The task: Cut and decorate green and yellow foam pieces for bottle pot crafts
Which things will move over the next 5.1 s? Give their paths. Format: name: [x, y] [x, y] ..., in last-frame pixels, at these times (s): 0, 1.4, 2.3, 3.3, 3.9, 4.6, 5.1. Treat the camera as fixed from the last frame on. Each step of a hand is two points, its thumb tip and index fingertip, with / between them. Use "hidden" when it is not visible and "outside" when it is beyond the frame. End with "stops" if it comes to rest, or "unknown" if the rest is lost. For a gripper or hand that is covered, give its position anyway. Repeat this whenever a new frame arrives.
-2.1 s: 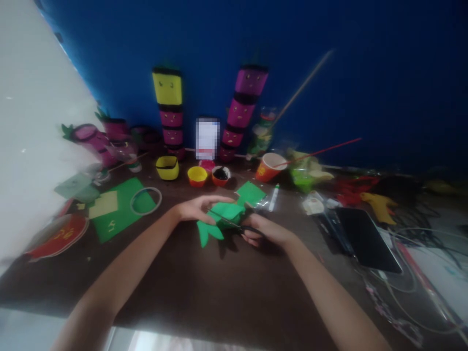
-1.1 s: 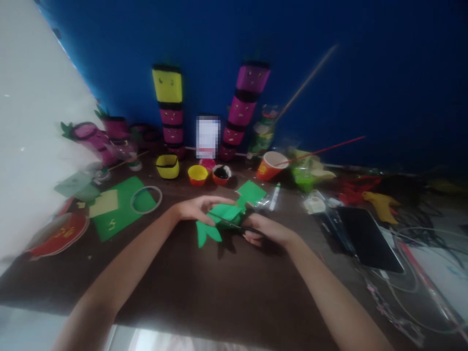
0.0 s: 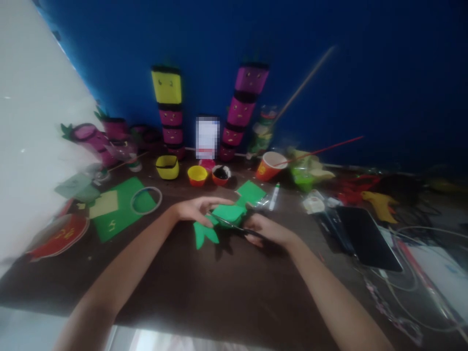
black-handled scissors: [241, 229] [256, 206] [283, 207] stops
green foam leaf cutout: [205, 234] hidden [223, 205] stops
jagged green foam offcut: [229, 214] hidden [127, 195] stops
white tape roll: [146, 200] [146, 200] [158, 203] [217, 218] stops
right hand: [245, 238]/[250, 238] [253, 218]/[256, 222] [277, 214]/[278, 215] [231, 224]/[220, 215] [236, 215]/[238, 207] [236, 218]/[234, 214] [236, 221]/[233, 217]

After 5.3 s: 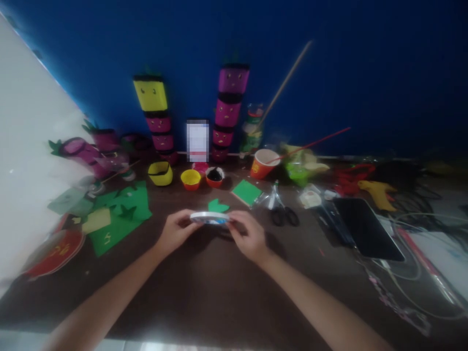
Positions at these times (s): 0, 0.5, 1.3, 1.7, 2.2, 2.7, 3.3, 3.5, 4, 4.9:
green foam leaf cutout: [217, 207] [217, 207] [217, 207] [217, 207] [217, 207] [217, 207] [217, 207] [217, 207] [217, 207] [211, 220]
white tape roll: [210, 218] [210, 224] [209, 227] [206, 222] [196, 214] [196, 217] [206, 229] [208, 232] [188, 214] [177, 200]
small white tape strip: hidden hidden hidden hidden [215, 226] [214, 229] [217, 237] [217, 239] [231, 195] [221, 201]
left hand: [202, 223]/[200, 217] [202, 227]/[203, 221] [212, 247]/[212, 241] [211, 241]/[217, 236] [204, 228]/[208, 227] [206, 231]/[205, 236] [207, 235]/[202, 252] [207, 237]/[207, 251] [180, 215]/[199, 214] [199, 221]/[201, 207]
right hand: [230, 223]/[228, 220] [230, 225]/[227, 221] [227, 232]/[218, 222] [225, 229]/[222, 228] [224, 227]/[223, 230] [226, 228]/[222, 232] [228, 237]/[218, 241] [227, 241]/[217, 246] [224, 217]/[228, 199] [219, 223]/[219, 206]

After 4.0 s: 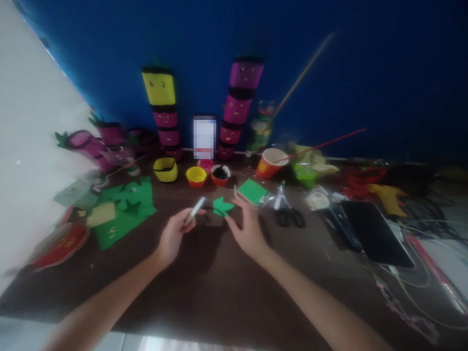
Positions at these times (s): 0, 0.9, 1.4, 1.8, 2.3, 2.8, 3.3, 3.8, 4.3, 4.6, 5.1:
green foam leaf cutout: [222, 207] [217, 219] [216, 225] [212, 222] [214, 224] [214, 227] [215, 228] [213, 228] [217, 229] [219, 227] [218, 220]
white tape roll: [195, 212] [183, 197] [147, 206] stops
small white tape strip: [237, 194] [226, 199] [222, 213] [222, 222] [215, 231] [215, 230] [215, 231] [215, 231] [218, 229] [219, 226] [219, 224]
left hand: [185, 213]/[204, 212] [203, 219]/[206, 205] [198, 215]/[194, 206] [210, 224]/[201, 206] [212, 225]/[208, 209] [213, 227]/[210, 213] [214, 229]/[210, 214] [215, 233]/[208, 215] [217, 232]/[208, 220] [215, 230]/[209, 219] [215, 229]/[211, 226]
right hand: [230, 216]/[234, 197] [224, 221]/[225, 204] [226, 225]/[223, 221] [228, 226]/[226, 226] [222, 226]/[223, 232] [222, 226]/[222, 231] [222, 225]/[222, 231] [222, 225]/[222, 227] [221, 225]/[228, 211] [224, 222]/[229, 208] [225, 226]/[226, 220]

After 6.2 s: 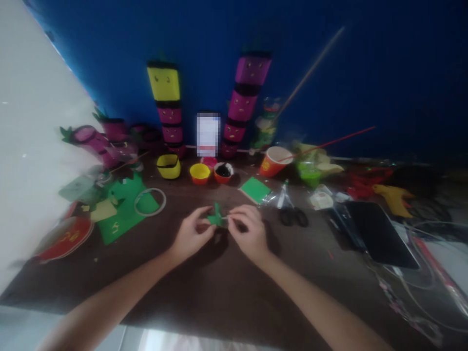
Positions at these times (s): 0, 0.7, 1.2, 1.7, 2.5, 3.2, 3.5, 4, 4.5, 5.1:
green foam leaf cutout: [216, 216] [217, 213] [219, 215] [221, 217] [225, 213] [221, 219] [222, 220] [221, 221] [221, 222] [221, 240]
small white tape strip: [225, 219] [236, 206] stops
left hand: [217, 226]/[212, 210] [215, 222]/[212, 215] [217, 225]/[214, 221] [217, 225]/[214, 223] [184, 201]/[180, 192] [183, 174]/[150, 157] [182, 169]/[148, 154] [182, 170]/[147, 153] [182, 172]/[144, 152] [224, 194]/[227, 185]
right hand: [231, 218]/[228, 221] [221, 230]/[225, 225] [223, 224]/[227, 225] [234, 214]/[232, 207] [234, 217]/[237, 214] [231, 221]/[234, 218] [231, 221]/[233, 219] [230, 222]/[233, 220] [230, 222]/[233, 220] [227, 238]/[231, 238]

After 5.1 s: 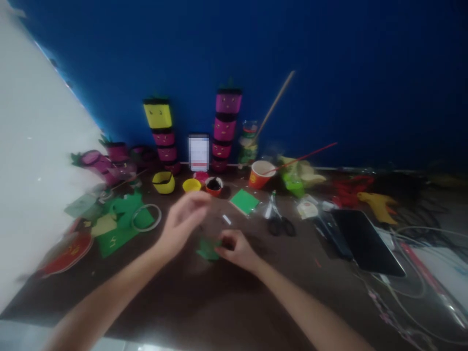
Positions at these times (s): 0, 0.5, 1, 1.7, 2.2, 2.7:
green foam leaf cutout: [208, 250] [208, 251] [219, 244] [208, 251] stops

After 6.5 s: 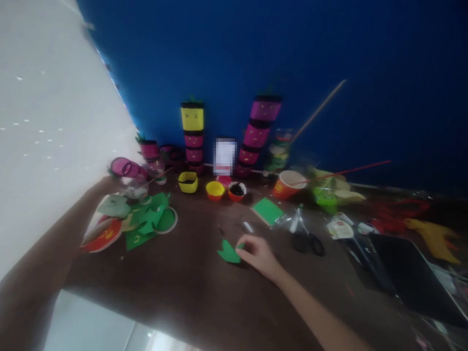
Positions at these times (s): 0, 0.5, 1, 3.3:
left hand: [129, 178]/[126, 176] [133, 176]/[127, 181] [143, 178]/[132, 179] unknown

